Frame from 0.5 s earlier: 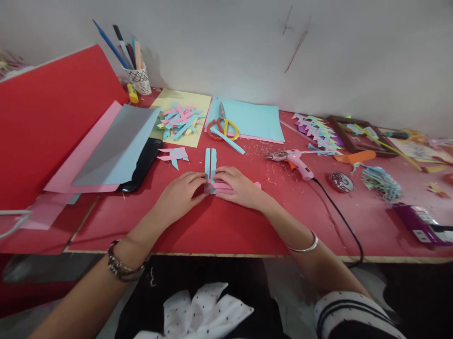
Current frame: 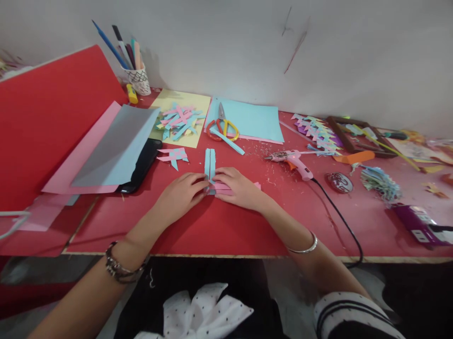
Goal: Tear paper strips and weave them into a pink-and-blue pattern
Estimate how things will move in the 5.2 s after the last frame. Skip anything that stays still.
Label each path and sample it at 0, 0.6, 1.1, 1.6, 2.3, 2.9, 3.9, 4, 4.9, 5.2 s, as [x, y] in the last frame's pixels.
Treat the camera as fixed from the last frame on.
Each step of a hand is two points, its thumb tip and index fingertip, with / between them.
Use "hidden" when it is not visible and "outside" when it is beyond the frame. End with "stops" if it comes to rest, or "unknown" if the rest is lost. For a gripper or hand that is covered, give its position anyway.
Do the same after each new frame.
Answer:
left hand: [205, 190]/[208, 185] [205, 190]/[207, 190] [205, 190]/[209, 184] [201, 192]/[207, 191] [203, 196]/[210, 192] [198, 200]/[211, 195] [212, 185]/[205, 191] [212, 184]/[205, 191] [210, 185]/[205, 186] [209, 184]/[206, 188]
right hand: [214, 195]/[209, 183] [209, 185]/[208, 171] [218, 182]/[211, 181] [214, 186]/[209, 181] [236, 203]/[230, 197] [241, 195]/[237, 195] [239, 183]/[233, 177] [237, 191]/[232, 184] [224, 184]/[215, 172] [229, 190]/[219, 178]

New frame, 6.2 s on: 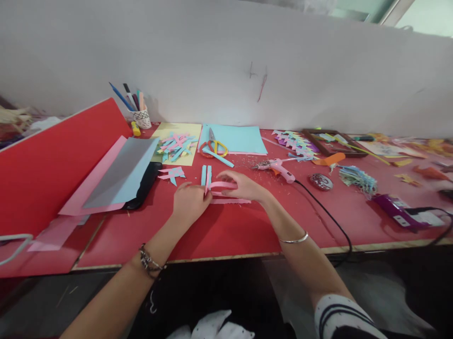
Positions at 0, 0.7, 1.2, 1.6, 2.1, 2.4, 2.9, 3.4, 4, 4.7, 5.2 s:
right hand: [221, 193]/[216, 183] [229, 186]/[220, 185] [219, 184]/[212, 178] [215, 184]/[208, 173] [214, 184]/[207, 172] [221, 172]/[212, 170] [223, 190]/[215, 187] [226, 196]/[221, 191] [229, 192]/[223, 191] [254, 175]/[244, 171] [233, 200]/[228, 195]

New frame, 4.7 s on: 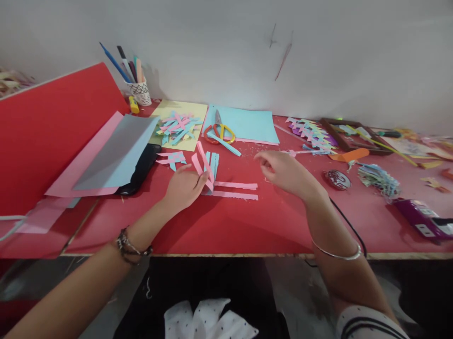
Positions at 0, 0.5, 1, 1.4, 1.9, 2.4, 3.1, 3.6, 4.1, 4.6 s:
left hand: [207, 173]/[200, 193] [205, 174]/[203, 193] [207, 174]/[211, 183] [206, 175]/[211, 188] [208, 182]/[211, 191] [217, 195]/[211, 188] [212, 185]/[208, 192] [212, 184]/[205, 192] [214, 184]/[205, 194] [210, 178]/[202, 193]
right hand: [265, 167]/[253, 162] [238, 193]/[232, 186] [231, 181]/[231, 168] [251, 172]/[251, 174] [243, 202]/[234, 194] [241, 193]/[235, 197] [232, 179]/[227, 169] [229, 183]/[225, 166] [226, 189]/[210, 179] [238, 188]/[230, 178]

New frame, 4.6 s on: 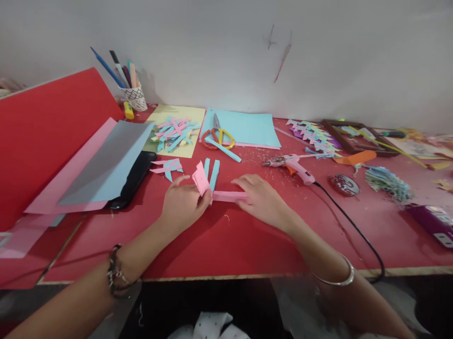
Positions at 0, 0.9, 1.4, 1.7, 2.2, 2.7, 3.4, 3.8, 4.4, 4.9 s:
pink-and-blue paper strip weave: [212, 193] [213, 193] [215, 194] [215, 195] [215, 195] [214, 194] [214, 192] [213, 189] [212, 188] [211, 182]
left hand: [208, 189]/[199, 204] [210, 190]/[199, 205] [213, 193]/[206, 207] [212, 193]/[208, 204] [212, 193]/[206, 206] [212, 194]/[206, 204] [210, 194]/[206, 203] [212, 193]/[207, 201] [212, 195]/[210, 202] [211, 186]/[205, 203]
right hand: [239, 198]/[230, 187] [242, 198]/[238, 199] [246, 198]/[234, 197] [242, 208]/[231, 199] [243, 200]/[235, 200] [234, 189]/[232, 179] [224, 198]/[216, 199] [226, 193]/[218, 186] [229, 194]/[213, 188] [230, 194]/[207, 188]

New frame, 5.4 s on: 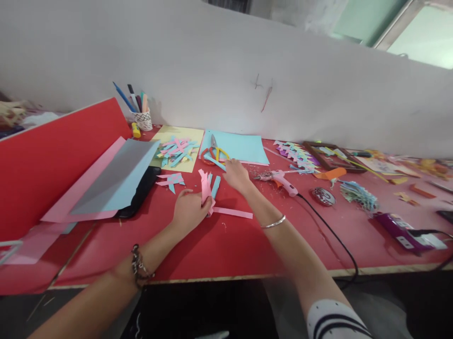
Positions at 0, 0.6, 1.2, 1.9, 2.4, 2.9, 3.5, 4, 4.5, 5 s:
pink-and-blue paper strip weave: [212, 202] [211, 202] [211, 201] [213, 203] [220, 208] [220, 209] [216, 207] stops
long light-blue paper strip: [218, 164] [233, 164] [231, 226] [221, 230] [219, 239] [219, 237] [219, 234] stops
left hand: [210, 196]/[204, 217] [211, 197]/[203, 216] [211, 195]/[205, 214] [212, 197]/[207, 214] [215, 213]/[216, 212] [211, 218]/[216, 207] [206, 214]/[210, 206] [205, 212]/[209, 214] stops
right hand: [226, 173]/[222, 167] [228, 170]/[228, 174] [223, 215]/[215, 217] [220, 219]/[212, 223] [270, 187]/[262, 195] [227, 225]/[224, 203] unknown

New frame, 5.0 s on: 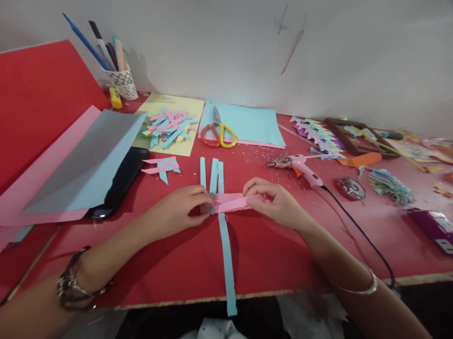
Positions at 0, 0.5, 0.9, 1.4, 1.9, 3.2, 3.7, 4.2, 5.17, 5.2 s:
pink-and-blue paper strip weave: [221, 202] [221, 203] [221, 203] [223, 202] [221, 201] [220, 202] [219, 200] [214, 196] [213, 200] [213, 200]
long light-blue paper strip: [225, 238] [225, 238] [225, 238] [225, 238] [225, 238] [225, 238] [225, 238] [225, 238] [244, 206] [244, 206]
left hand: [206, 212]/[213, 213] [208, 214]/[216, 204] [211, 216]/[216, 203] [214, 200]/[213, 206] [209, 199]/[213, 196] [216, 202]/[216, 198] [215, 202]/[216, 199] [218, 200]/[209, 208] [210, 185]/[211, 203] [209, 185]/[211, 202]
right hand: [247, 202]/[247, 206] [249, 198]/[256, 204] [249, 196]/[251, 202] [239, 200]/[232, 205] [244, 199]/[237, 196] [233, 193]/[224, 194] [236, 190]/[228, 194] [215, 201]/[204, 190] [221, 205]/[219, 207] [221, 202]/[220, 203]

